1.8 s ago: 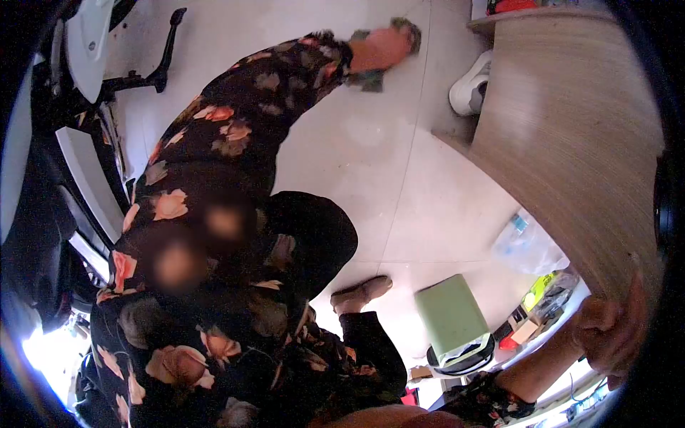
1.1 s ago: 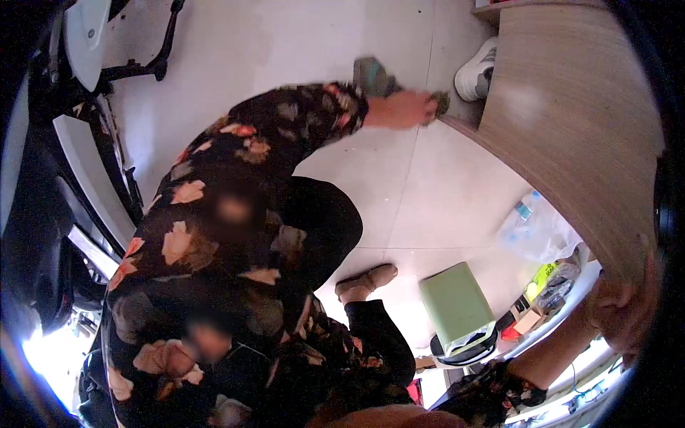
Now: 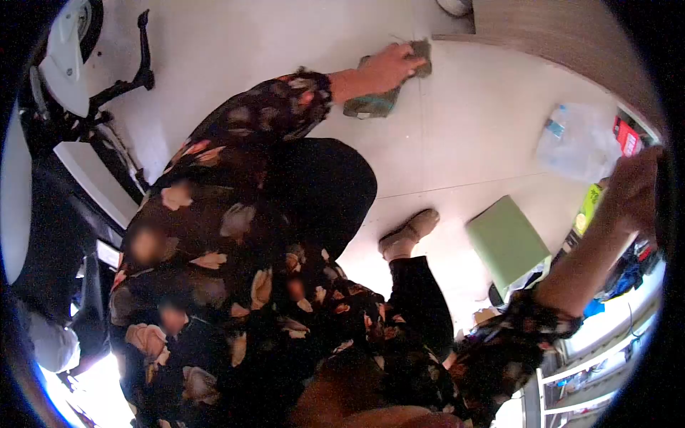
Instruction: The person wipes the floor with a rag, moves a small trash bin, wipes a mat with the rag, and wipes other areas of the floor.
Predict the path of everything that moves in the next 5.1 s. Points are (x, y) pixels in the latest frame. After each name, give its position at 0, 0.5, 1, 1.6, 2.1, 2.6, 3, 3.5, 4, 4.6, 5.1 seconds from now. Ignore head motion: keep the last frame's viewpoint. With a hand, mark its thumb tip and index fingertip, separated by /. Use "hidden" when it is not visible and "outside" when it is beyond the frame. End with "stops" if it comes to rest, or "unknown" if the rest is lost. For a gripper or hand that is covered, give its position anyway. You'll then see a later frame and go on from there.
olive green rag: (383, 90) (418, 100) (356, 117) (479, 95) (391, 189) (501, 129) (411, 222) (428, 219) (479, 162) (349, 227) (434, 194)
left hand: (408, 72)/(419, 59) (448, 84)/(450, 76) (362, 9)/outside (392, 37)/(398, 15) (394, 48)/(399, 22) (393, 60)/(397, 35) (392, 66)/(393, 44) (402, 68)/(403, 47) (388, 66)/(387, 44) stops

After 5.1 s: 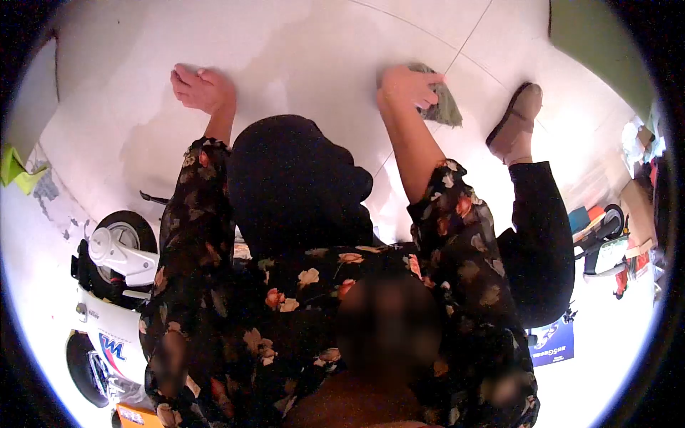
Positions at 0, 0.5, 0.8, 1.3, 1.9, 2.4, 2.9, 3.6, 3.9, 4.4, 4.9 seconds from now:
olive green rag: (433, 98) (420, 53) (395, 155) (523, 77) (534, 174) (533, 202) (551, 93) (513, 195) (527, 173) (539, 78) (551, 97)
small green trash bin: (605, 48) (605, 48) (605, 48) (605, 48) (605, 48) (605, 48) (605, 48) (605, 48) (605, 48) (605, 48) (642, 116)
left hand: (203, 68)/(178, 65) (209, 83)/(185, 79) (211, 80)/(189, 74) (227, 58)/(203, 52) (218, 72)/(204, 67) (318, 48)/(276, 54) (297, 42)/(257, 53) (303, 48)/(258, 54) (299, 47)/(257, 53) (301, 45)/(259, 48) (314, 49)/(273, 44)
right hand: (403, 74)/(442, 83) (431, 71)/(462, 51) (371, 161)/(398, 155) (525, 64)/(523, 49) (480, 238)/(476, 236) (518, 183)/(525, 186) (510, 70)/(524, 57) (507, 194)/(516, 192) (503, 164)/(521, 166) (516, 73)/(525, 66) (548, 68)/(552, 51)

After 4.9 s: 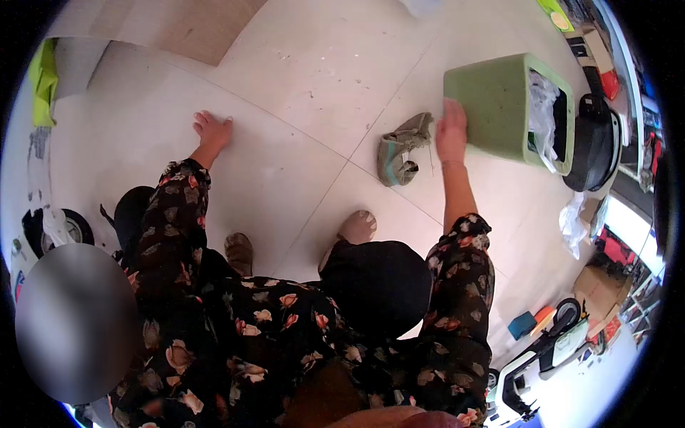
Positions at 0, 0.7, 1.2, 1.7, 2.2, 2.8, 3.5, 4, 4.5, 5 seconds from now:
olive green rag: (401, 150) (401, 150) (457, 241) (496, 196) (492, 134) (499, 138) (499, 138) (499, 138) (499, 138) (477, 135)
small green trash bin: (506, 110) (542, 115) stops
small dark piece of debris: hidden (471, 135) (471, 135) (471, 135) (471, 135) (475, 122) (479, 109) (539, 110) hidden hidden
left hand: (230, 119)/(202, 112) (204, 114)/(177, 117) (177, 121)/(152, 126) unknown
right hand: (441, 120)/(444, 100) (371, 168)/(383, 139) (454, 256)/(466, 255) (478, 199)/(492, 197) (468, 141)/(487, 135) (468, 113)/(472, 109) (470, 107)/(474, 105) (533, 114)/(533, 100) (559, 116)/(564, 111) (446, 148)/(464, 137)

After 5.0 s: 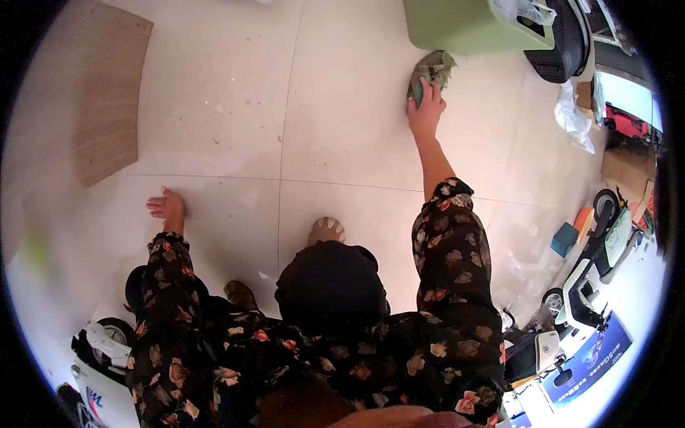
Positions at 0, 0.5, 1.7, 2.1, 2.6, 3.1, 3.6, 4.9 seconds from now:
olive green rag: (430, 75) (496, 110) (334, 90) (351, 99) (196, 56) (291, 61) (250, 25) (334, 143)
left hand: (163, 187)/(148, 199) (161, 186)/(148, 196) (301, 26)/(287, 11) (377, 89)/(354, 47) (197, 54)/(179, 36) (293, 74)/(287, 45) (255, 32)/(255, 14) (351, 139)/(366, 104)
right hand: (413, 99)/(426, 80) (501, 108)/(513, 115) (362, 93)/(360, 71) (389, 63)/(373, 52) (429, 48)/(429, 36) (431, 57)/(441, 41) (421, 23)/(433, 10) (410, 84)/(436, 73)

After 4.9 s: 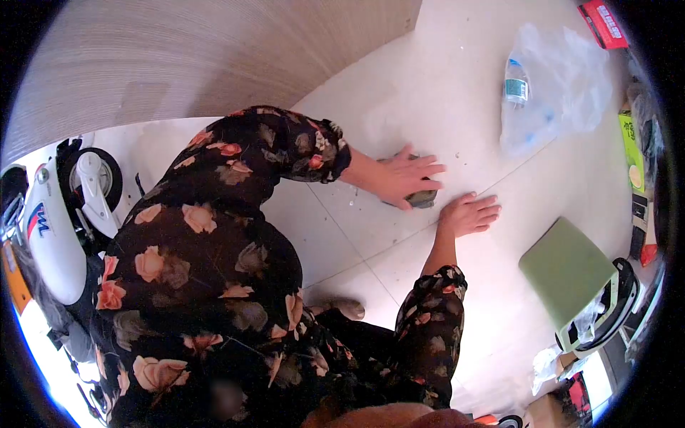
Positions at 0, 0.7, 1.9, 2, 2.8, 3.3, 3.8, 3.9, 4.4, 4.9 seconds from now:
olive green rag: (420, 190) (454, 33) (392, 105) (391, 120) (407, 154) (417, 176) (403, 132) (399, 121) (403, 118) (450, 241)
left hand: (414, 201)/(443, 185) (464, 21)/(466, 9) (379, 113)/(400, 102) (375, 125)/(397, 117) unknown

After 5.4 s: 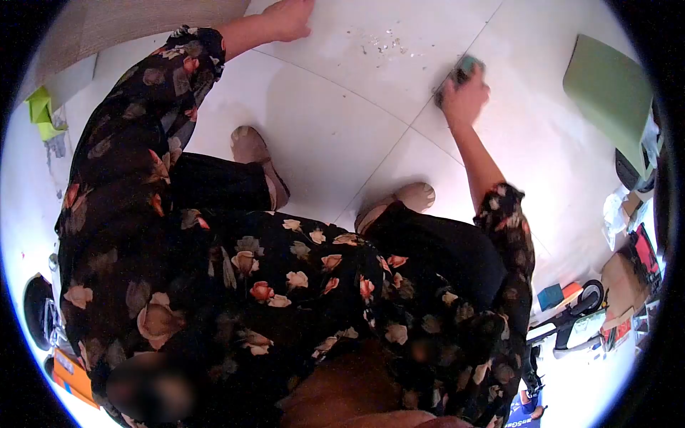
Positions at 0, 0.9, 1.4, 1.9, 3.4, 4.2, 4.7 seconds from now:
olive green rag: (458, 77) (435, 13) (483, 125) (429, 82) (440, 15) (337, 108) (371, 64)
left hand: (302, 29)/outside (299, 34)/outside (307, 26)/outside (310, 24)/outside (320, 31)/(333, 2) (327, 15)/outside (324, 15)/outside
right hand: (450, 82)/(476, 67) (430, 30)/(439, 3) (477, 124)/(498, 118) (417, 90)/(453, 85) (442, 18)/outside (359, 113)/(328, 99) (379, 82)/(362, 55)

